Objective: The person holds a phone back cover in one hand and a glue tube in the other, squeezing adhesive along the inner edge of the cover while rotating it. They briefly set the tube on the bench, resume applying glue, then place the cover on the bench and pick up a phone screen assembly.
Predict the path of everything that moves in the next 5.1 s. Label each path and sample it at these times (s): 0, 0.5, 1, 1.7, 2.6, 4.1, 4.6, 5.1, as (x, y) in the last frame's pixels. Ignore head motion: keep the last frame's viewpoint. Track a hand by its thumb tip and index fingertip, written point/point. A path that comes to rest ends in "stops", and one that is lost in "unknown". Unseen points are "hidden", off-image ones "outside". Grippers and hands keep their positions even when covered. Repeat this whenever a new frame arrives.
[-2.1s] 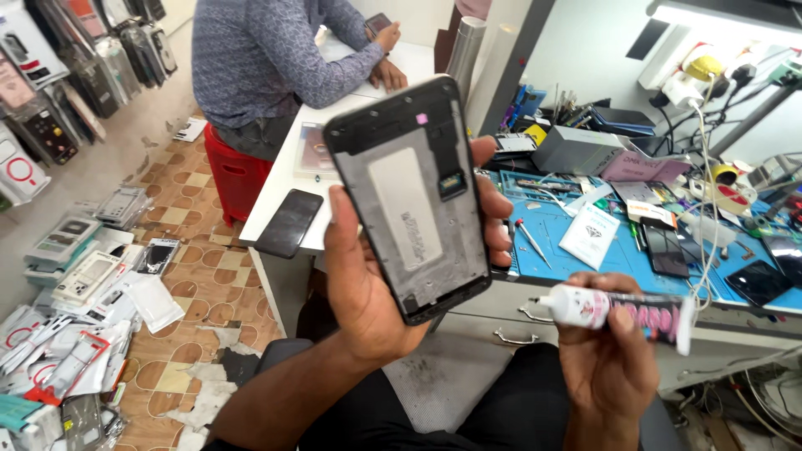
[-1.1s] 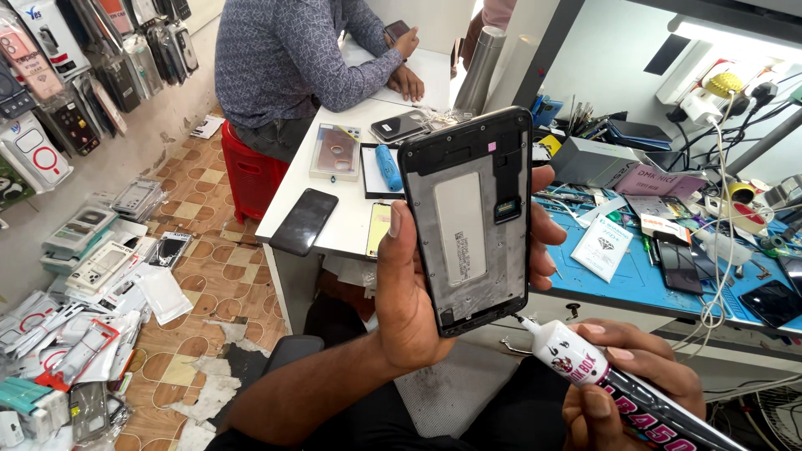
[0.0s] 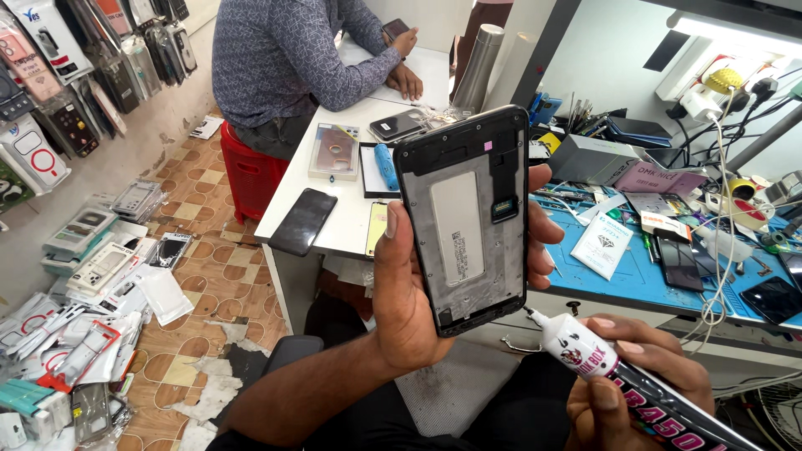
black phone frame with gray inner plate: (466, 222) (466, 222) (468, 223) (473, 226) (508, 229) (510, 233) (521, 233) (521, 234)
black and pink glue tube: (639, 395) (636, 394) (646, 386) (605, 319) (555, 382) (642, 396) stops
left hand: (381, 206)/(522, 190) (382, 207)/(522, 189) (382, 198)/(523, 190) (403, 186)/(522, 193) (456, 187)/(558, 197) (475, 186)/(561, 206) (486, 193)/(566, 212) (486, 196)/(565, 214)
right hand: (603, 371)/(642, 342) (595, 368)/(637, 342) (605, 354)/(636, 341) (560, 300)/(569, 273) (530, 409)/(499, 354) (605, 393)/(619, 367) (598, 383)/(616, 358) (595, 387)/(616, 367)

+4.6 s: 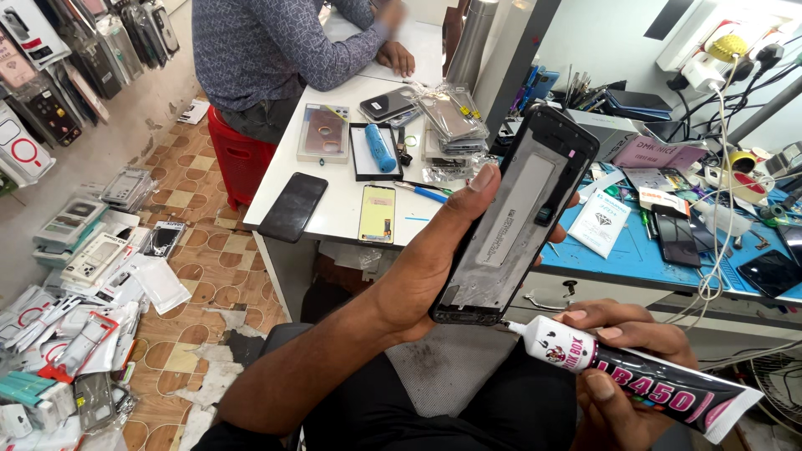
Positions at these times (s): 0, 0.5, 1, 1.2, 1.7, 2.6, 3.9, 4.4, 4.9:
black phone frame with gray inner plate: (515, 217) (515, 218) (514, 219) (515, 220) (514, 225) (527, 247) stops
black and pink glue tube: (630, 373) (631, 379) (633, 376) (636, 375) (635, 376) (612, 398) (601, 405) stops
left hand: (478, 176)/(562, 194) (477, 178)/(561, 195) (477, 177)/(560, 194) (477, 178)/(559, 193) (480, 174)/(558, 197) (509, 187)/(576, 214) (516, 201)/(583, 227) stops
right hand: (592, 366)/(610, 340) (588, 370)/(610, 350) (592, 365)/(613, 346) (593, 362)/(616, 344) (601, 371)/(621, 339) (582, 395)/(622, 364) (562, 402)/(598, 369) (563, 397)/(599, 366) (559, 396)/(596, 368)

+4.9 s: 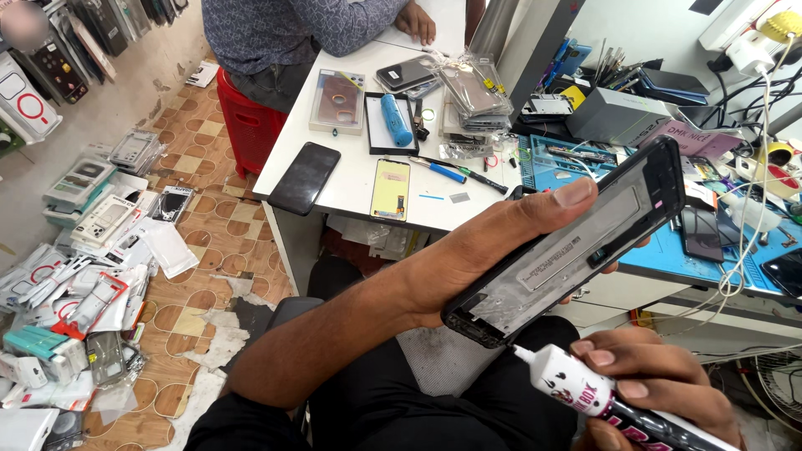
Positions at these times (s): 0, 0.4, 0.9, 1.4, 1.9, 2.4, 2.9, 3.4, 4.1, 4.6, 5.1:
black phone frame with gray inner plate: (566, 246) (566, 246) (566, 246) (564, 244) (559, 202) (560, 211) (556, 241) stops
black and pink glue tube: (629, 420) (643, 410) (635, 419) (659, 398) (609, 329) (673, 351) (639, 407) (631, 407) (634, 407) (644, 405) (634, 414)
left hand: (559, 194)/(624, 222) (556, 196)/(623, 222) (558, 190)/(623, 225) (561, 185)/(620, 228) (546, 133)/(616, 177) (570, 140)/(617, 193) (564, 181)/(599, 254) (566, 188)/(593, 267) (559, 189)/(596, 251) stops
right hand: (582, 402)/(628, 378) (593, 399)/(645, 377) (582, 402)/(632, 377) (624, 382)/(663, 357) (561, 315)/(582, 271) (642, 345)/(680, 314) (593, 386)/(635, 367) (586, 392)/(629, 369) (587, 397)/(629, 369) (592, 391)/(634, 366) (586, 393)/(627, 374)

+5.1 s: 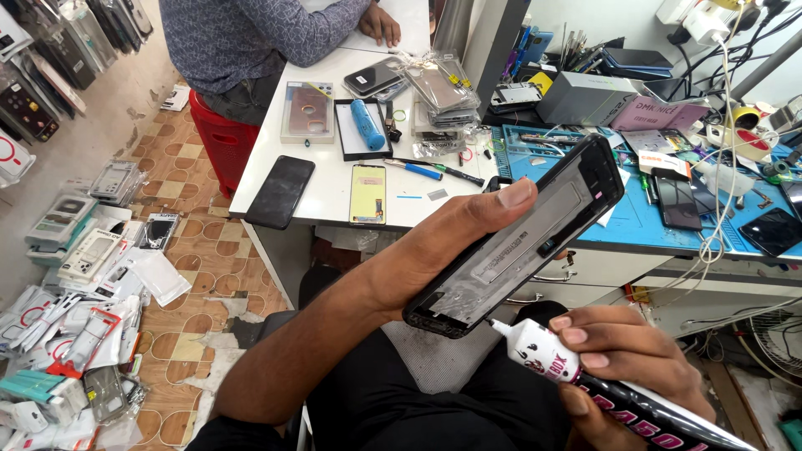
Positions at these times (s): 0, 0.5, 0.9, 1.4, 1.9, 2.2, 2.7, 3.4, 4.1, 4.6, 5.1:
black and pink glue tube: (610, 395) (622, 387) (632, 383) (626, 389) (635, 383) (642, 381) (645, 380) (649, 381) (657, 374) (659, 374) (670, 367)
left hand: (508, 187)/(561, 236) (510, 183)/(556, 247) (509, 184)/(562, 239) (509, 185)/(563, 236) (513, 185)/(561, 244) (515, 184)/(565, 240) (516, 182)/(565, 247) stops
right hand: (565, 379)/(600, 357) (577, 375)/(613, 349) (585, 372)/(622, 346) (580, 379)/(615, 350) (587, 361)/(626, 342) (593, 363)/(632, 341) (594, 360)/(632, 337) (598, 361)/(636, 335) (604, 350)/(645, 330) (606, 349)/(645, 330) (616, 344)/(656, 326)

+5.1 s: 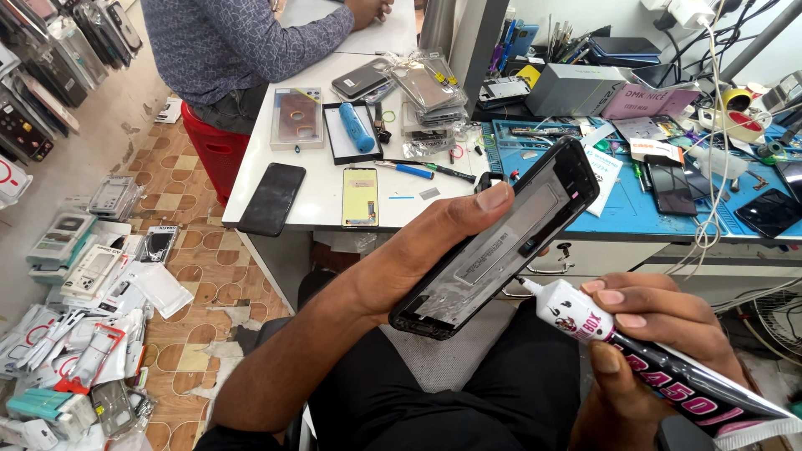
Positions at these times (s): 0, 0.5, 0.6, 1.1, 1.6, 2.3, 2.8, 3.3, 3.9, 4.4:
black and pink glue tube: (648, 357) (655, 357) (658, 354) (664, 355) (666, 356) (680, 351) (678, 351) (682, 349) (693, 348) (695, 345)
left hand: (488, 187)/(541, 247) (486, 188)/(539, 247) (485, 189)/(540, 243) (493, 190)/(543, 245) (491, 194)/(541, 241) (495, 193)/(544, 244) (494, 196)/(542, 246) (497, 192)/(539, 244) (499, 197)/(537, 245) (499, 199)/(538, 246)
right hand: (594, 337)/(633, 317) (600, 334)/(641, 312) (606, 333)/(643, 313) (612, 333)/(648, 314) (612, 333)/(650, 316) (621, 331)/(660, 311) (619, 329)/(664, 309) (626, 328)/(668, 307) (638, 325)/(677, 306) (638, 320)/(676, 302)

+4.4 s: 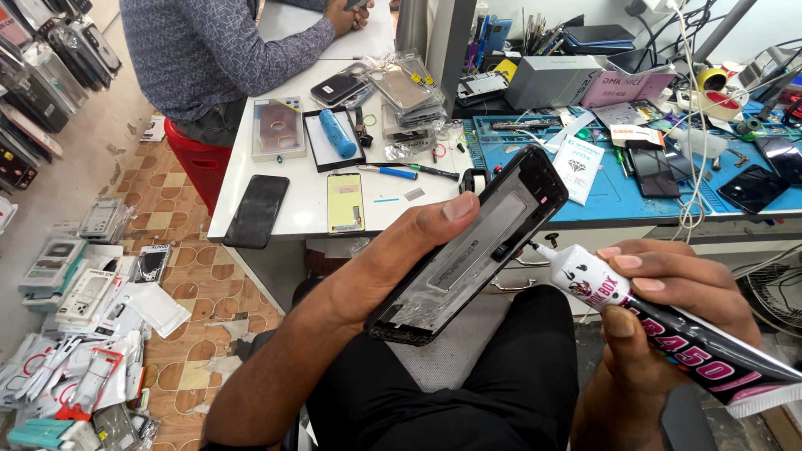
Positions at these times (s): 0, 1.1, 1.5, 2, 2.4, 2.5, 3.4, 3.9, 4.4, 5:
black phone frame with gray inner plate: (469, 246) (471, 246) (470, 246) (471, 247) (470, 247) (471, 248) (471, 248) (470, 250) (470, 250) (443, 312)
black and pink glue tube: (665, 330) (681, 323) (682, 319) (688, 315) (689, 316) (693, 315) (694, 315) (700, 315) (703, 310) (601, 242)
left hand: (459, 198)/(506, 242) (463, 197)/(509, 247) (461, 199)/(511, 242) (458, 201)/(506, 254) (457, 201)/(505, 254) (458, 201)/(506, 254) (460, 202)/(506, 254) (461, 202)/(509, 245) (464, 202)/(510, 245) (443, 257)/(485, 302)
right hand: (608, 309)/(645, 288) (624, 299)/(665, 280) (628, 293)/(673, 272) (634, 288)/(681, 271) (634, 293)/(682, 270) (634, 288)/(684, 269) (636, 286)/(681, 266) (645, 286)/(687, 266) (654, 282)/(700, 265) (546, 249)/(540, 244)

